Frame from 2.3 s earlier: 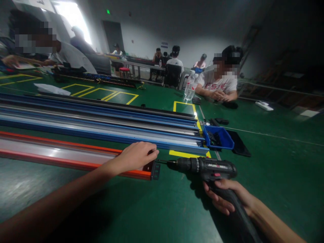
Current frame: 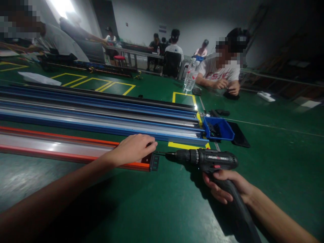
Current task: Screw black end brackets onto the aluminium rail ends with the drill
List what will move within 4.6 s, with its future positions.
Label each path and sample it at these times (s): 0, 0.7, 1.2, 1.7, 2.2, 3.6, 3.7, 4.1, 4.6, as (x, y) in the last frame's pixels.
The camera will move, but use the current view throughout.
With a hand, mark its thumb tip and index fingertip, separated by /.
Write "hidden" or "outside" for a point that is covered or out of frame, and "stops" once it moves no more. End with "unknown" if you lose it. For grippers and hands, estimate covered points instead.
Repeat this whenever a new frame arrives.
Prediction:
orange aluminium rail with black end bracket: (74, 148) (73, 149) (71, 148) (48, 148) (55, 148) (67, 148) (67, 148) (68, 147) (70, 148)
left hand: (157, 144)/(150, 150) (157, 144)/(150, 150) (158, 144)/(150, 150) (151, 144)/(141, 148) (148, 143)/(141, 149) stops
right hand: (214, 175)/(208, 181) (215, 175)/(209, 182) (214, 175)/(207, 181) (213, 173)/(206, 179) (213, 172)/(203, 177) (216, 175)/(209, 183) (215, 175)/(209, 182) (215, 175)/(207, 181) (215, 174)/(206, 180)

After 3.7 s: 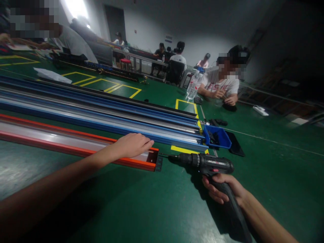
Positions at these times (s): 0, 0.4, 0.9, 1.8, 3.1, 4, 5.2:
orange aluminium rail with black end bracket: (81, 143) (82, 143) (84, 144) (85, 144) (87, 144) (87, 145) (89, 145)

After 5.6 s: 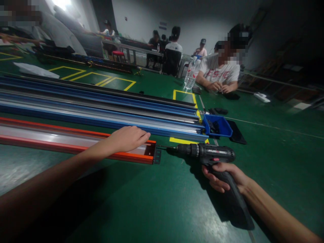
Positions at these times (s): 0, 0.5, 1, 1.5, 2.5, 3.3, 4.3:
orange aluminium rail with black end bracket: (79, 141) (79, 141) (80, 141) (81, 141) (81, 141) (79, 141) (71, 141)
left hand: (149, 137)/(143, 141) (149, 136)/(143, 141) (149, 136)/(143, 142) (150, 137)/(143, 142) (149, 137)/(142, 142) (149, 136)/(143, 141) (147, 146)/(145, 147)

